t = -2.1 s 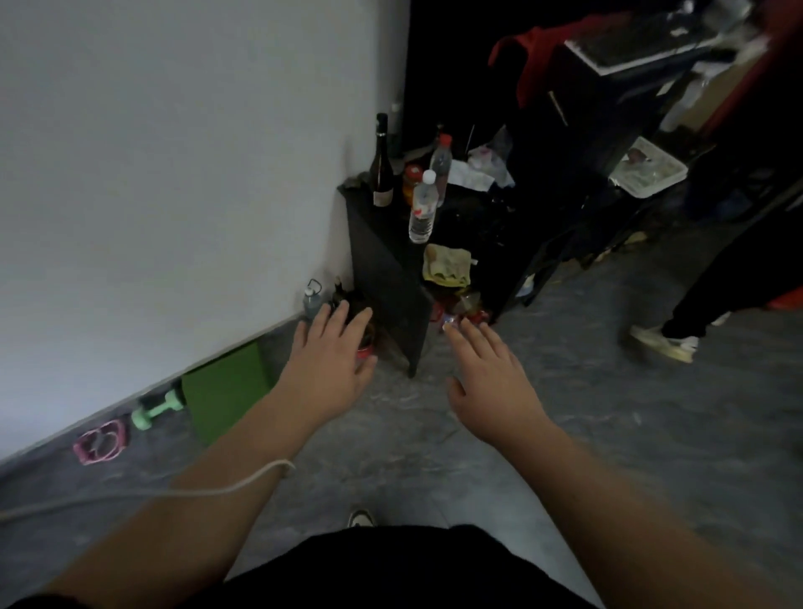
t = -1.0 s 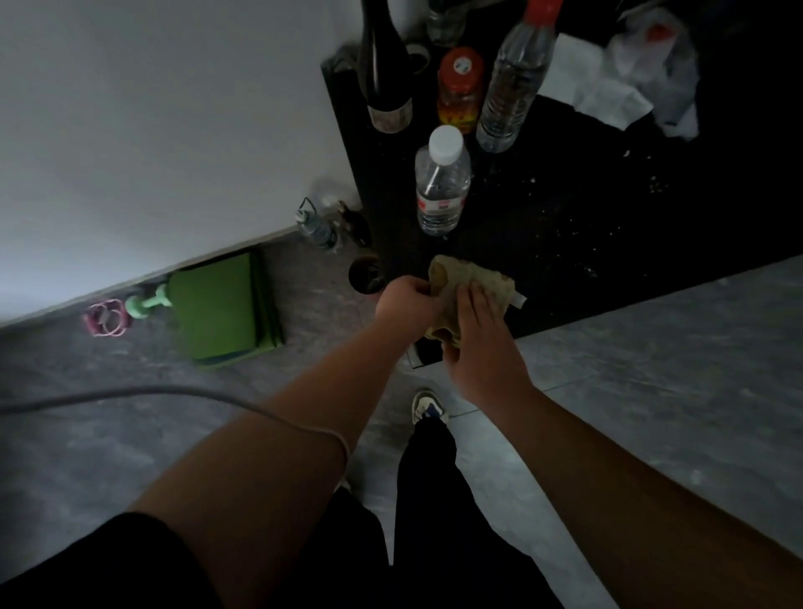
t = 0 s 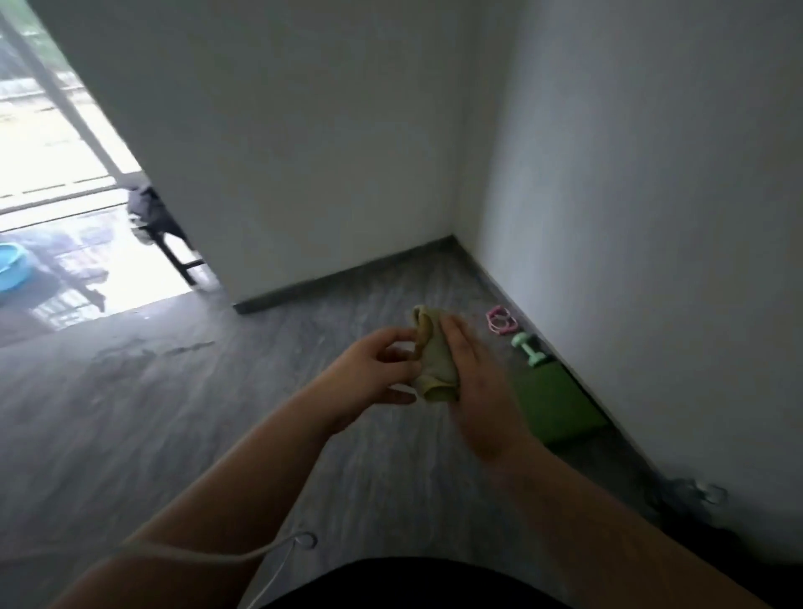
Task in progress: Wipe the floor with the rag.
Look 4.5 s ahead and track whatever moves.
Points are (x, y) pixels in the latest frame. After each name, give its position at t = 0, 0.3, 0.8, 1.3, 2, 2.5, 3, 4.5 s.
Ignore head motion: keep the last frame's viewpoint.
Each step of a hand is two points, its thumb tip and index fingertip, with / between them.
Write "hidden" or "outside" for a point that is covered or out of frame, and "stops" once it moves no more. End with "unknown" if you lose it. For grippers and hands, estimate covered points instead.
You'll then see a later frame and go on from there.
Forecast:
yellow-green rag: (435, 355) (164, 348) (30, 307) outside outside outside (36, 354) (114, 359)
left hand: (418, 374)/(426, 346) (151, 372)/(159, 352) outside outside outside outside (11, 380)/(23, 367) (94, 375)/(95, 362)
right hand: (437, 373)/(447, 318) (220, 357)/(206, 312) (107, 324)/(71, 292) (28, 289)/outside outside outside (64, 364)/(57, 354) (120, 366)/(130, 354)

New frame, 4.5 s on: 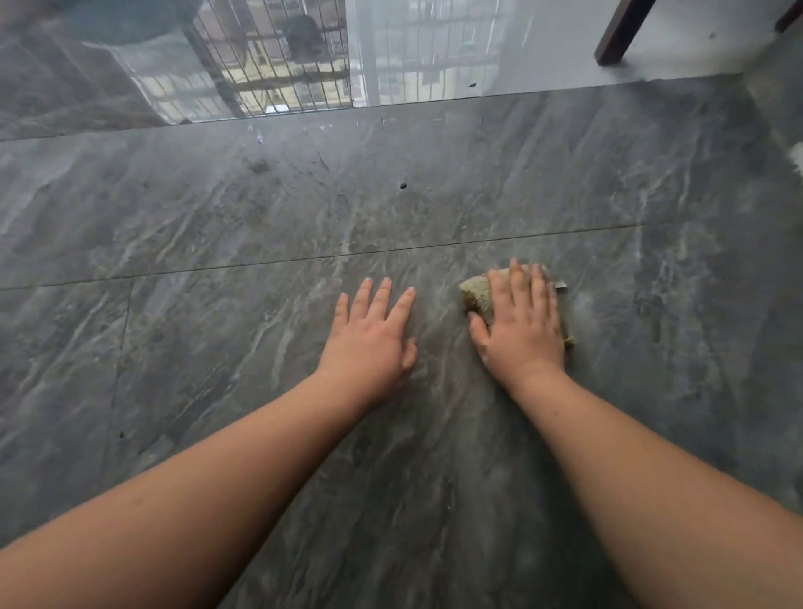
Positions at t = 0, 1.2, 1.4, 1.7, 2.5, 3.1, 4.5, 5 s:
yellow-green rag: (508, 304) (384, 228) (501, 210) (576, 209) (242, 234) (551, 237) (539, 186) (288, 161)
left hand: (414, 336)/(409, 283) (328, 301)/(311, 256) (392, 266)/(377, 222) (428, 239)/(417, 196) (197, 311)/(167, 271) (461, 252)/(444, 200) (356, 196)/(348, 154) (187, 226)/(164, 185)
right hand: (476, 316)/(498, 274) (351, 246)/(358, 201) (466, 213)/(485, 176) (542, 205)/(569, 174) (206, 267)/(201, 221) (516, 246)/(532, 207) (501, 180)/(538, 156) (251, 176)/(264, 140)

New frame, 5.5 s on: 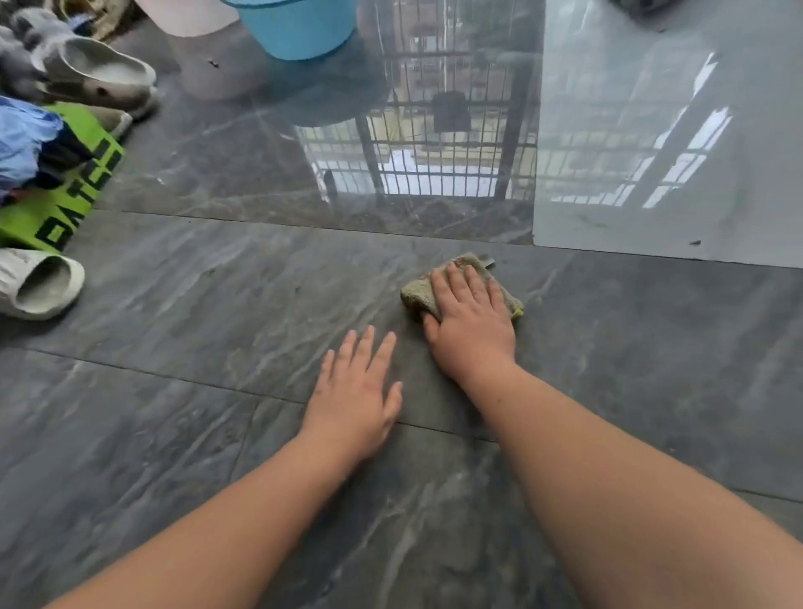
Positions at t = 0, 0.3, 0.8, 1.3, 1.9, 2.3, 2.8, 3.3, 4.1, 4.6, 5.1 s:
yellow-green rag: (460, 291) (730, 304) (535, 251) (560, 246) (464, 255) (497, 252) (481, 279) (313, 373) (414, 409) (630, 458) (799, 517)
left hand: (399, 377)/(387, 327) (533, 354)/(528, 306) (536, 354)/(524, 306) (532, 352)/(524, 304) (404, 376)/(399, 328) (403, 374)/(397, 326) (402, 371)/(389, 325) (267, 458)/(254, 411) (265, 462)/(251, 412) (472, 451)/(465, 393) (624, 493)/(612, 425)
right hand: (427, 312)/(437, 268) (686, 305)/(711, 269) (498, 272)/(504, 229) (522, 257)/(533, 220) (428, 267)/(439, 231) (467, 261)/(478, 225) (453, 298)/(458, 257) (289, 419)/(279, 374) (384, 446)/(385, 388) (588, 486)/(602, 425) (740, 530)/(776, 475)

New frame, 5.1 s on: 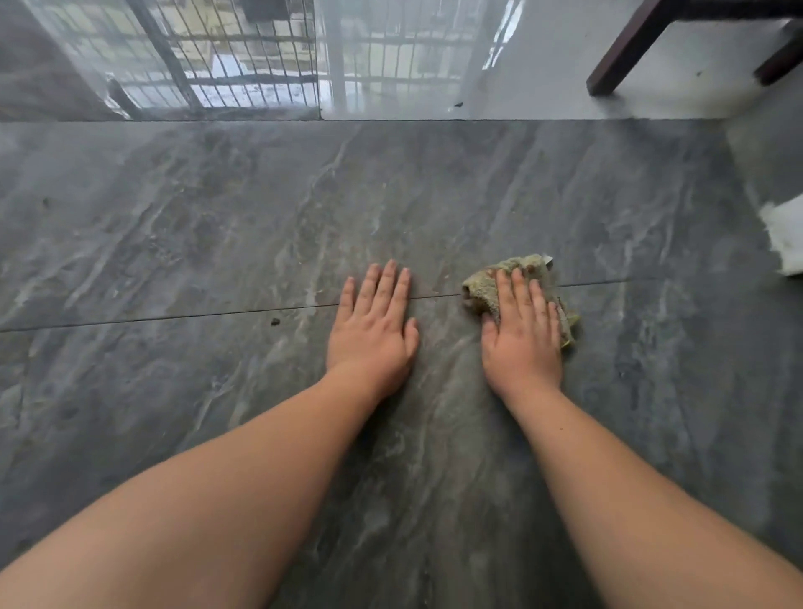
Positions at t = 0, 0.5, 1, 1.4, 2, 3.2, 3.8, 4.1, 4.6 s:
yellow-green rag: (518, 298) (475, 360) (434, 436) (462, 417) (301, 451) (284, 433) (217, 476) (232, 489) (186, 380)
left hand: (411, 316)/(399, 268) (410, 318)/(403, 270) (410, 341)/(419, 292) (324, 387)/(349, 341) (216, 450)/(226, 390) (224, 497)/(183, 419) (160, 552)/(196, 487) (201, 514)/(215, 443) (162, 393)/(153, 341)
right hand: (488, 319)/(507, 274) (439, 405)/(447, 346) (401, 483)/(408, 414) (413, 437)/(446, 387) (274, 516)/(260, 445) (277, 473)/(258, 420) (301, 531)/(262, 482) (239, 528)/(259, 450) (198, 395)/(213, 337)

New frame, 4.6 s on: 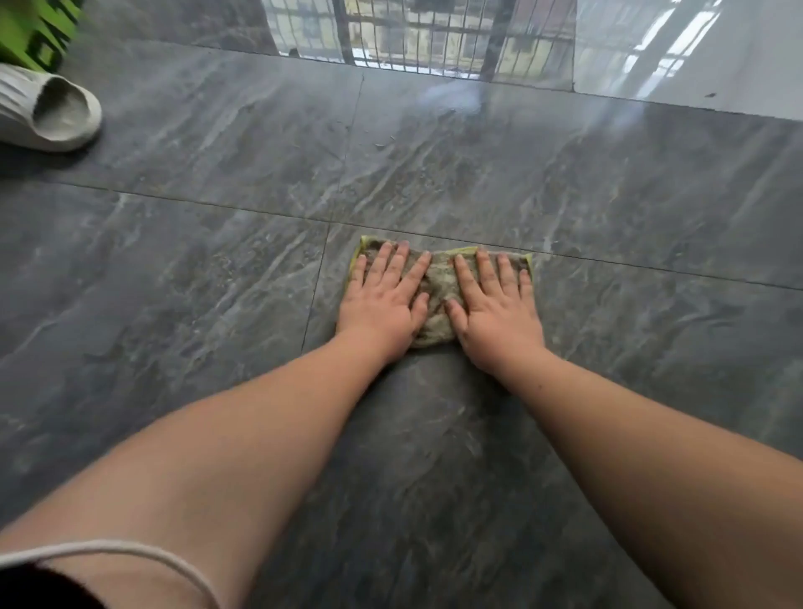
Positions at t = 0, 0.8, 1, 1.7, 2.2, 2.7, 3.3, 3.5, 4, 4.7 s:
yellow-green rag: (439, 289) (326, 310) (335, 308) (540, 481) (643, 332) (699, 421) (552, 205) (417, 195) (470, 160) (604, 376)
left hand: (421, 293)/(420, 251) (301, 327)/(288, 284) (315, 330)/(298, 288) (533, 511)/(514, 443) (637, 351)/(627, 297) (697, 441)/(699, 387) (534, 210)/(527, 165) (402, 199)/(383, 160) (458, 167)/(441, 128) (592, 394)/(574, 339)
right hand: (451, 302)/(464, 259) (342, 316)/(340, 273) (349, 312)/(346, 267) (567, 509)/(569, 447) (658, 365)/(674, 319) (708, 453)/(735, 408) (564, 210)/(577, 172) (426, 198)/(431, 155) (486, 162)/(492, 125) (629, 410)/(643, 365)

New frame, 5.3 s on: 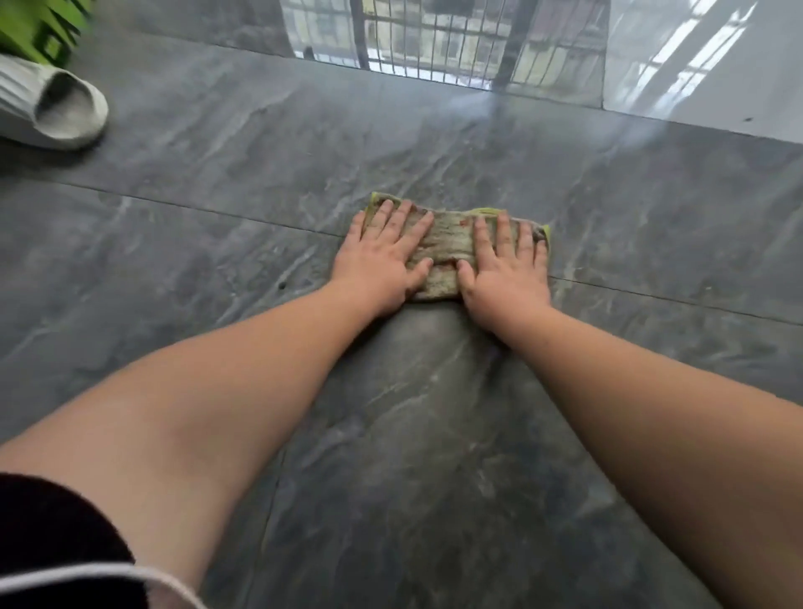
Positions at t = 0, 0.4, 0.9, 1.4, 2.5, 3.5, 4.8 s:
yellow-green rag: (449, 249) (340, 401) (275, 261) (303, 281) (556, 396) (536, 387) (490, 381)
left hand: (427, 262)/(423, 214) (306, 424)/(303, 363) (250, 273)/(239, 225) (282, 296)/(266, 247) (533, 408)/(529, 345) (537, 427)/(537, 378) (470, 408)/(470, 351)
right hand: (463, 263)/(483, 221) (344, 449)/(371, 395) (283, 281)/(299, 237) (315, 304)/(327, 251) (577, 430)/(590, 375) (616, 415)/(602, 396) (517, 415)/(540, 355)

